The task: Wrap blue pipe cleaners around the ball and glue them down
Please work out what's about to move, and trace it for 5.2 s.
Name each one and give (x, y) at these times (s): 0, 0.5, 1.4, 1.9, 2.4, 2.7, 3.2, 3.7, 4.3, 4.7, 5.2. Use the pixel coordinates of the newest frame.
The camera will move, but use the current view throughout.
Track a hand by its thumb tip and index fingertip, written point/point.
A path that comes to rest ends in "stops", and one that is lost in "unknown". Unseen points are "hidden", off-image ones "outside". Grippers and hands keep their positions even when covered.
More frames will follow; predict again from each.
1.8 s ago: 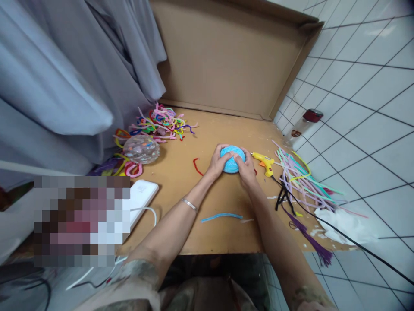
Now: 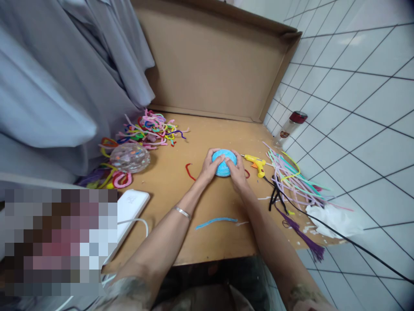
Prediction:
right hand: (227, 159)/(230, 151) (229, 160)/(230, 150) (263, 167)/(260, 165) (268, 166)/(265, 163) (229, 157)/(233, 150) stops

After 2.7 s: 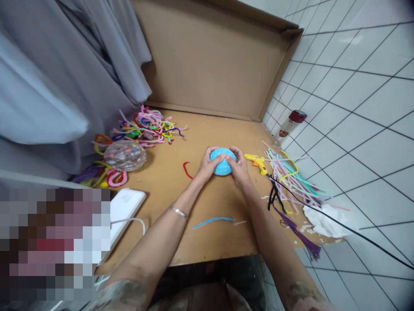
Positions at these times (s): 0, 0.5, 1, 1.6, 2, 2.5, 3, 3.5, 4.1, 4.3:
left hand: (224, 155)/(219, 150) (219, 156)/(218, 150) (220, 157)/(218, 150) (220, 156)/(219, 150) (221, 155)/(219, 150) (223, 156)/(219, 151) (217, 149)/(220, 151) (227, 157)/(221, 150) (225, 157)/(221, 150) (221, 151)/(221, 150)

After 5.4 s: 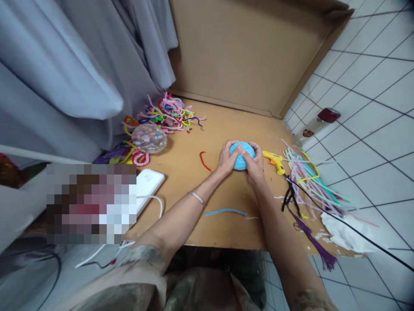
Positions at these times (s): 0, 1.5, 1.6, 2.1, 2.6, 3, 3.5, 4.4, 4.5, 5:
right hand: (242, 151)/(249, 144) (242, 151)/(248, 144) (242, 150)/(249, 144) (243, 150)/(249, 144) (242, 150)/(248, 144) (253, 147)/(249, 145) (244, 153)/(249, 145) (252, 151)/(251, 146) (253, 150)/(251, 146) (244, 152)/(251, 146)

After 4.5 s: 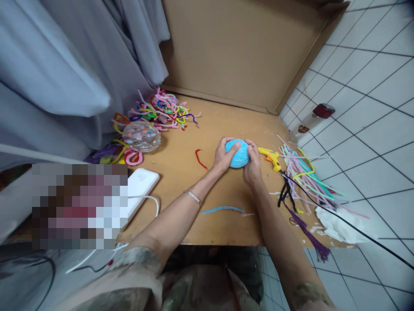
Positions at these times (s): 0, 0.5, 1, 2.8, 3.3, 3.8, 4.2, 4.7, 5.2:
left hand: (238, 143)/(234, 141) (240, 146)/(235, 142) (239, 144)/(235, 142) (239, 148)/(233, 142) (236, 146)/(228, 140) (240, 151)/(232, 139) (238, 149)/(233, 137) (240, 155)/(232, 138) (237, 152)/(233, 138)
right hand: (249, 147)/(247, 143) (240, 149)/(247, 142) (242, 148)/(247, 143) (253, 146)/(245, 143) (251, 148)/(245, 152) (251, 149)/(245, 151) (250, 149)/(246, 147) stops

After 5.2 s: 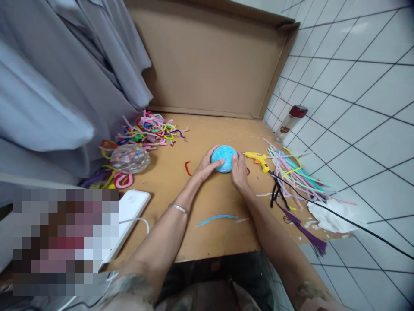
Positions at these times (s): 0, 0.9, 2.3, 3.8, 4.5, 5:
left hand: (223, 160)/(219, 146) (199, 144)/(210, 141) (207, 146)/(218, 147) (227, 159)/(221, 145) (225, 160)/(221, 145) (221, 158)/(215, 142)
right hand: (235, 155)/(233, 152) (240, 159)/(243, 150) (239, 159)/(253, 138) (219, 165)/(234, 142) stops

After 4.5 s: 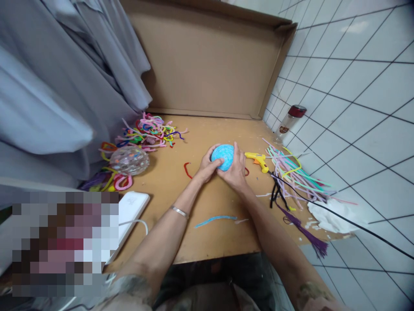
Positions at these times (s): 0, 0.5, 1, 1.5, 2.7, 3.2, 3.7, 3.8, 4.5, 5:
clear ball with blue pipe cleaner covering: (223, 157) (222, 156) (218, 155) (217, 155) (229, 158) (230, 160) (233, 155) (232, 155) (222, 158) (224, 160)
left hand: (223, 160)/(220, 146) (220, 159)/(214, 143) (224, 165)/(216, 146) (217, 157)/(208, 144) (218, 151)/(219, 146) (231, 165)/(224, 146) (230, 165)/(224, 145) (228, 166)/(223, 145) (221, 159)/(216, 147) (223, 161)/(217, 148)
right hand: (218, 165)/(233, 143) (216, 166)/(234, 141) (235, 160)/(247, 143) (232, 158)/(238, 145) unknown

